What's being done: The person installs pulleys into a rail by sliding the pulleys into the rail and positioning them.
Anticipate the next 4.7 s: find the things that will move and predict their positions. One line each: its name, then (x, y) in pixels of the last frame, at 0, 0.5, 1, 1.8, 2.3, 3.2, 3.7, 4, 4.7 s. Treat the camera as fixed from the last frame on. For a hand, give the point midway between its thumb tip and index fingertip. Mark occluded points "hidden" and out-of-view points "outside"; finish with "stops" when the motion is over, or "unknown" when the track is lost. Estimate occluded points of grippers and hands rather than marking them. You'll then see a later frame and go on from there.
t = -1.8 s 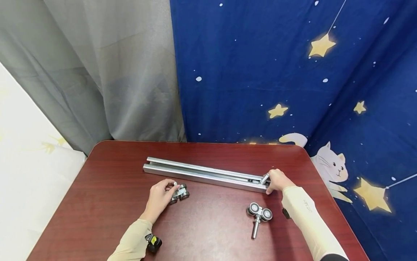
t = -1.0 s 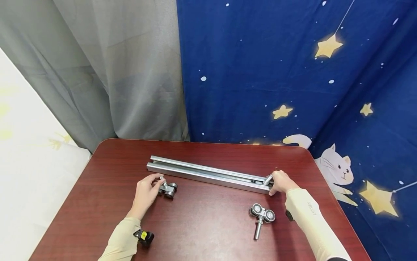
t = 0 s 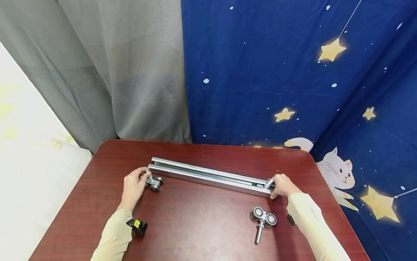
metal four-wheel pulley with bolt: (153, 182) (153, 182) (154, 182) (152, 181) (140, 173) (139, 164) (143, 161) (145, 161) (150, 161)
left hand: (145, 171) (145, 171) (146, 172) (143, 171) (129, 163) (129, 153) (135, 151) (137, 151) (143, 152)

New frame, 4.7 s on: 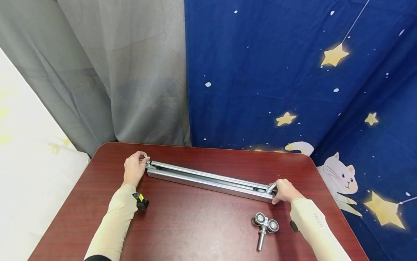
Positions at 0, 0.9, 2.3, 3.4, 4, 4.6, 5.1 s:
metal four-wheel pulley with bolt: (150, 165) (156, 166) (168, 168) stops
left hand: (143, 156) (149, 159) (161, 165) (159, 171) stops
right hand: (269, 197) (269, 197) (269, 197) (268, 187) (211, 169) (170, 164) (162, 165)

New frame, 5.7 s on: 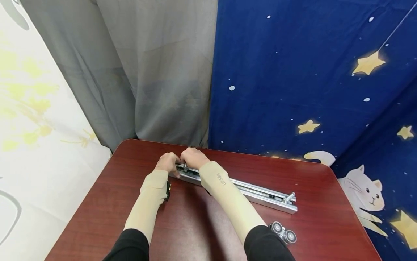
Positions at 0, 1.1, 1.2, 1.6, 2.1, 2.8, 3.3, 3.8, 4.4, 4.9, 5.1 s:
metal four-wheel pulley with bolt: (186, 170) (196, 173) (198, 174) (205, 175) (211, 176) (220, 180) (225, 181) stops
right hand: (183, 164) (195, 169) (198, 169) (204, 171) (210, 172) (221, 175) (228, 176) (225, 177) (278, 174) (291, 198) (288, 202)

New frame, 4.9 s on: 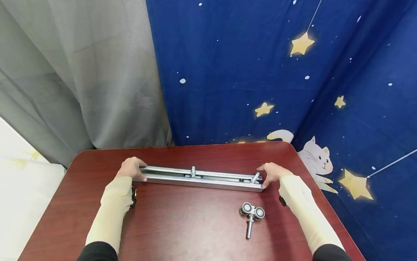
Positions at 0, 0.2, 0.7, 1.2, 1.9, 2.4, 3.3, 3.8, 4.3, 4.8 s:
metal four-wheel pulley with bolt: (251, 214) (251, 214) (251, 214) (251, 214) (251, 214) (251, 214) (254, 215) (255, 214) (256, 211) (263, 209)
left hand: (142, 174) (142, 174) (142, 174) (147, 172) (208, 185) (241, 222) (246, 234) (244, 232) (247, 222) (254, 204)

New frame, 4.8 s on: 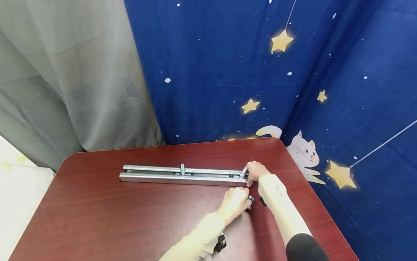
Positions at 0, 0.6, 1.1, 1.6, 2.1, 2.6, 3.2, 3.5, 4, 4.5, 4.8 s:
metal four-wheel pulley with bolt: (249, 202) (247, 201) (247, 201) (238, 199) (217, 196) (196, 197) (182, 200) (182, 201) (183, 201) (182, 201) (175, 200)
left hand: (242, 198) (245, 193) (245, 193) (235, 191) (213, 188) (190, 190) (176, 194) (176, 196) (176, 197) (176, 197) (166, 194)

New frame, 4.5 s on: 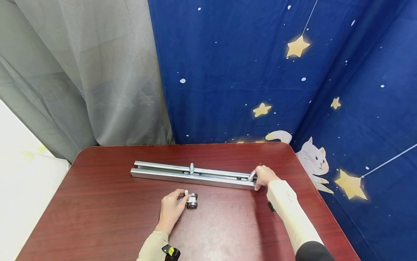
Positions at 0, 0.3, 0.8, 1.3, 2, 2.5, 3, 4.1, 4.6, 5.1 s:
metal four-wheel pulley with bolt: (190, 199) (183, 198) (158, 194) (140, 191) (124, 184) (118, 178) (121, 171) (129, 167) (132, 166) (133, 166)
left hand: (185, 195) (176, 192) (149, 187) (130, 183) (112, 175) (106, 170) (110, 162) (119, 158) (122, 157) (123, 157)

